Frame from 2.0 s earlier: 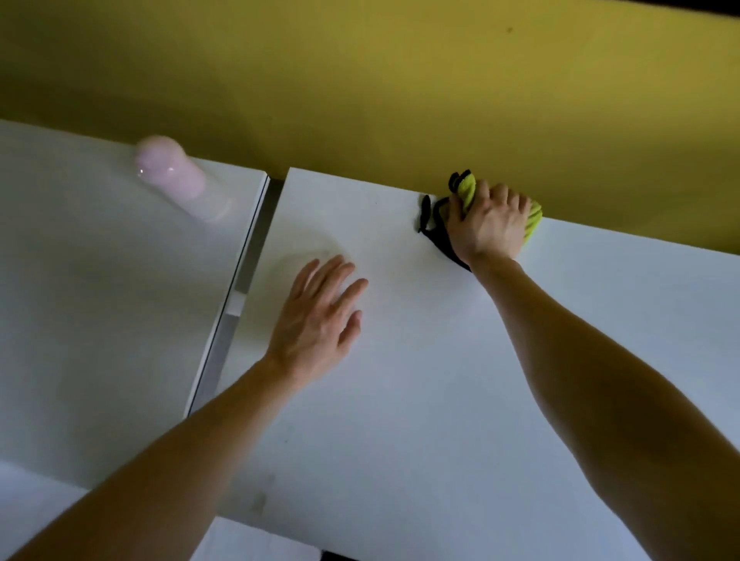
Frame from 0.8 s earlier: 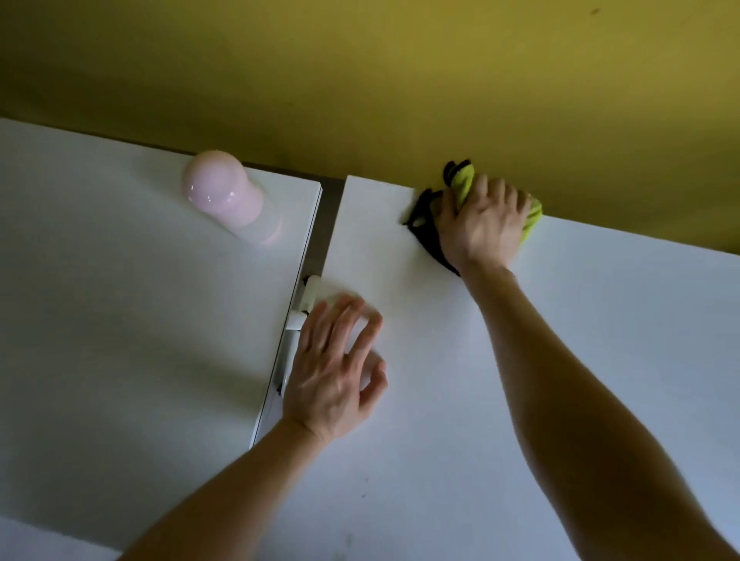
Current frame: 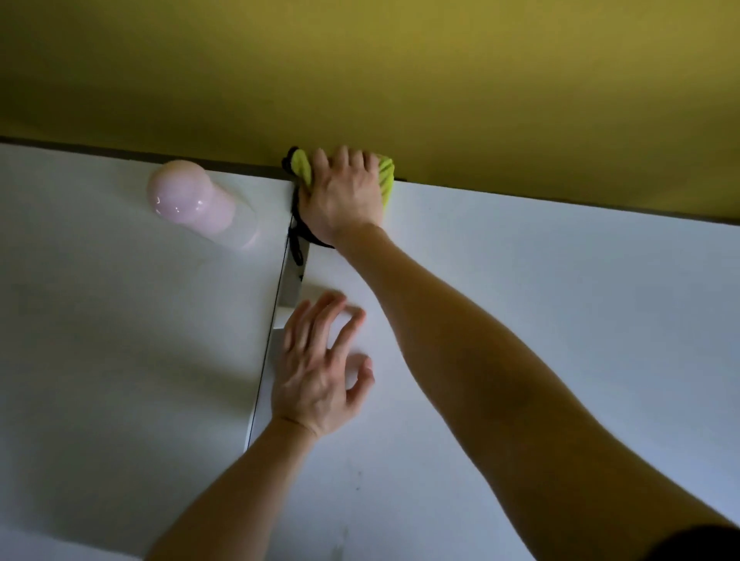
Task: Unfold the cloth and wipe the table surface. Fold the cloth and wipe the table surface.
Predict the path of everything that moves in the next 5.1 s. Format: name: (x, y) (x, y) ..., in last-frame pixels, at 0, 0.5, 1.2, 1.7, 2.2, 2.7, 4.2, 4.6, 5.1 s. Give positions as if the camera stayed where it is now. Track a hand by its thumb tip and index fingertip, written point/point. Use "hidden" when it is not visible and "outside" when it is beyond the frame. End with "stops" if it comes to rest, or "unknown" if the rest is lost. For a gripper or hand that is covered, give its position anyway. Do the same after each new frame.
yellow-green cloth with black trim: (335, 187) (450, 200) (541, 213) (474, 351) (392, 437) (401, 437) outside (327, 452) (367, 377)
left hand: (361, 354)/(354, 306) (362, 354)/(356, 310) (361, 344)/(357, 305) (365, 343)/(363, 321) (352, 424)/(343, 365) (353, 442)/(344, 415) outside/(281, 524) (259, 459)/(248, 407) (385, 414)/(379, 350)
right hand: (302, 183)/(322, 172) (434, 189)/(460, 190) (524, 196)/(537, 205) (509, 331)/(498, 321) (471, 432)/(468, 394) (462, 404)/(461, 403) (361, 500)/(347, 476) (332, 384)/(296, 358) (441, 367)/(450, 324)

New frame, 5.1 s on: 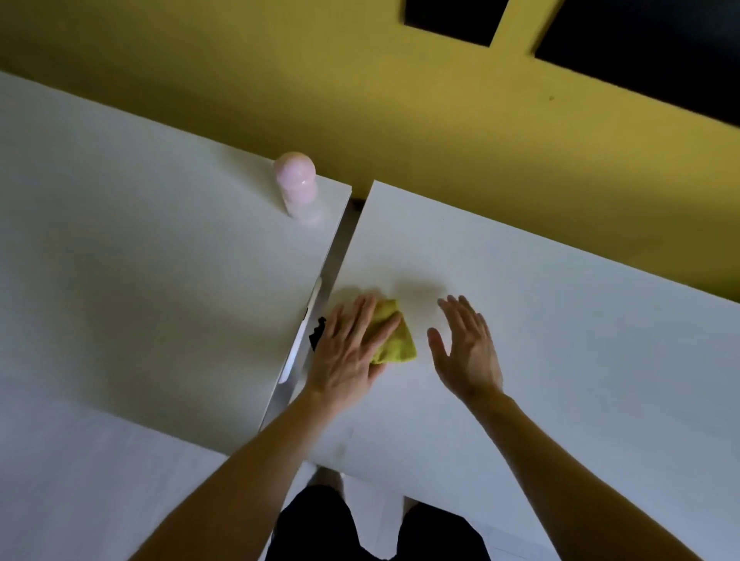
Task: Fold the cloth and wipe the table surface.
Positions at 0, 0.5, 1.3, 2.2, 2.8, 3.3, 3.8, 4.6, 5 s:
yellow-green cloth with black trim: (379, 332) (354, 307) (374, 256) (374, 213) (367, 233) (372, 211) (376, 205) (343, 295) (362, 239)
left hand: (387, 363)/(392, 312) (361, 317)/(338, 283) (375, 262)/(365, 230) (363, 232)/(367, 198) (369, 250)/(368, 225) (369, 220)/(366, 197) (373, 216)/(369, 193) (340, 311)/(334, 282) (363, 254)/(356, 225)
right hand: (435, 331)/(444, 304) (425, 353)/(447, 315) (392, 308)/(420, 271) (394, 302)/(424, 266) (391, 303)/(421, 267) (391, 297)/(421, 263) (392, 296)/(422, 261) (393, 298)/(422, 262) (386, 305)/(410, 268)

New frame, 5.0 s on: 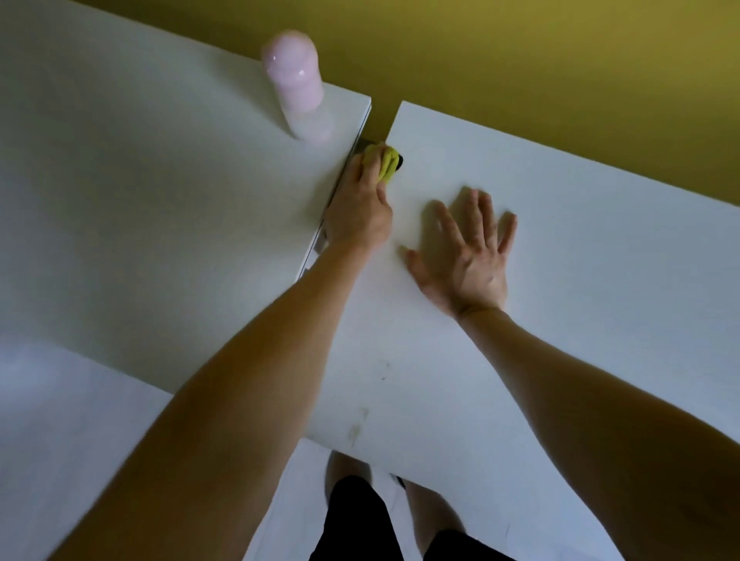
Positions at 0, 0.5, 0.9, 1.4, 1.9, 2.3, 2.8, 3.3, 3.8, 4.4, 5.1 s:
yellow-green cloth with black trim: (382, 165) (321, 314) (396, 123) (305, 356) (318, 333) (355, 235) (263, 414) (391, 353) (381, 463) (340, 457) (397, 456)
left hand: (382, 184)/(376, 148) (318, 333)/(317, 292) (393, 141)/(387, 109) (303, 376)/(301, 334) (311, 355)/(310, 314) (345, 256)/(344, 216) (254, 395)/(266, 354) (362, 337)/(399, 333) (341, 353)/(377, 353) (382, 421)/(421, 443) (385, 417)/(424, 438)
right hand: (408, 247)/(442, 203) (394, 290)/(416, 244) (391, 292)/(415, 246) (392, 292)/(415, 247) (393, 295)/(415, 251) (395, 297)/(416, 251) (390, 293)/(415, 254) (374, 341)/(390, 332) (363, 449)/(385, 463) (329, 469)/(363, 485) (410, 471)/(434, 513)

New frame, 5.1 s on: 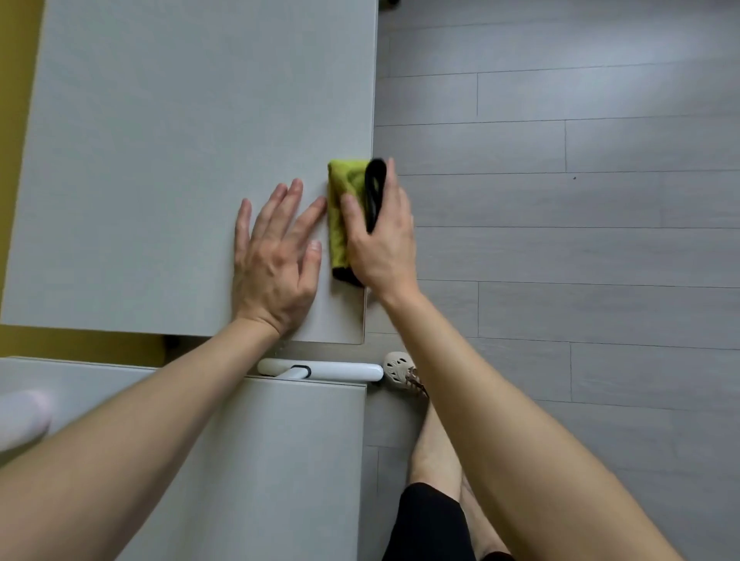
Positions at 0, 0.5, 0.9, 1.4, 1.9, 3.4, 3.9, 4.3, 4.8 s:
yellow-green cloth with black trim: (350, 214) (351, 171) (348, 274) (349, 288) (353, 239) outside outside outside outside
left hand: (312, 236)/(317, 192) (313, 237)/(314, 192) (312, 238)/(314, 192) (314, 239)/(314, 193) (313, 241)/(314, 195) outside outside outside outside
right hand: (348, 194)/(392, 162) (346, 154)/(392, 126) (338, 268)/(346, 221) (339, 292)/(351, 240) (340, 254)/(367, 187) outside outside outside outside

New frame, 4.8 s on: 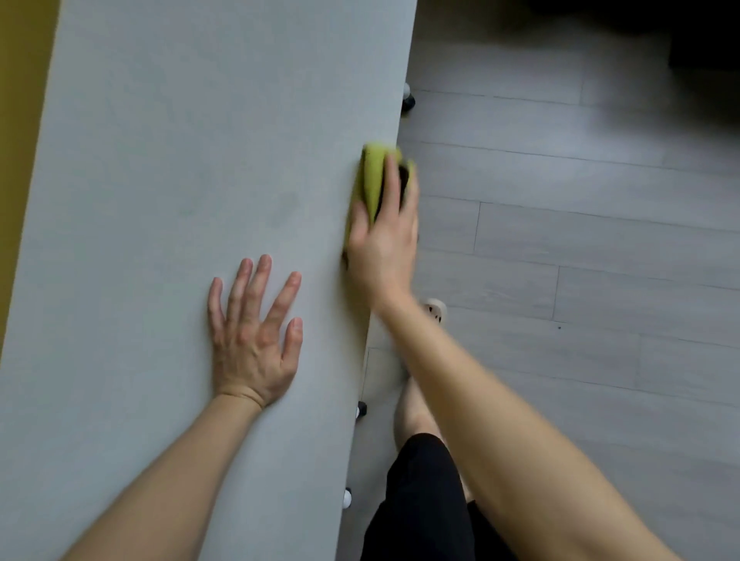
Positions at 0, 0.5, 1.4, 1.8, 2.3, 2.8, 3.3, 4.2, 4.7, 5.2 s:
yellow-green cloth with black trim: (377, 190) (388, 102) (370, 205) (405, 6) outside outside outside outside outside outside
left hand: (292, 314)/(289, 272) (291, 315)/(285, 276) outside outside outside outside outside outside outside outside
right hand: (359, 206)/(393, 160) (372, 91)/(403, 46) (370, 144)/(390, 79) outside outside outside outside outside outside outside

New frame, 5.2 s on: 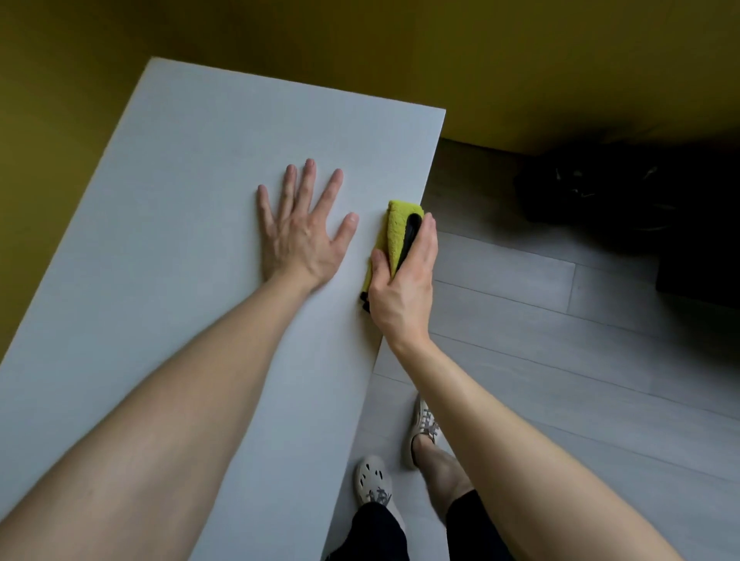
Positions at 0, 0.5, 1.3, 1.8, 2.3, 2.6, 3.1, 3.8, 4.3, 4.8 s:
yellow-green cloth with black trim: (397, 242) (258, 362) outside outside stops
long white table: (208, 324) (208, 324) (208, 324) (208, 324) outside outside outside outside outside outside
left hand: (351, 213)/(332, 169) (206, 478)/(203, 428) outside outside outside outside outside outside outside outside
right hand: (381, 253)/(430, 217) (264, 410)/(210, 367) outside outside outside outside outside outside outside outside

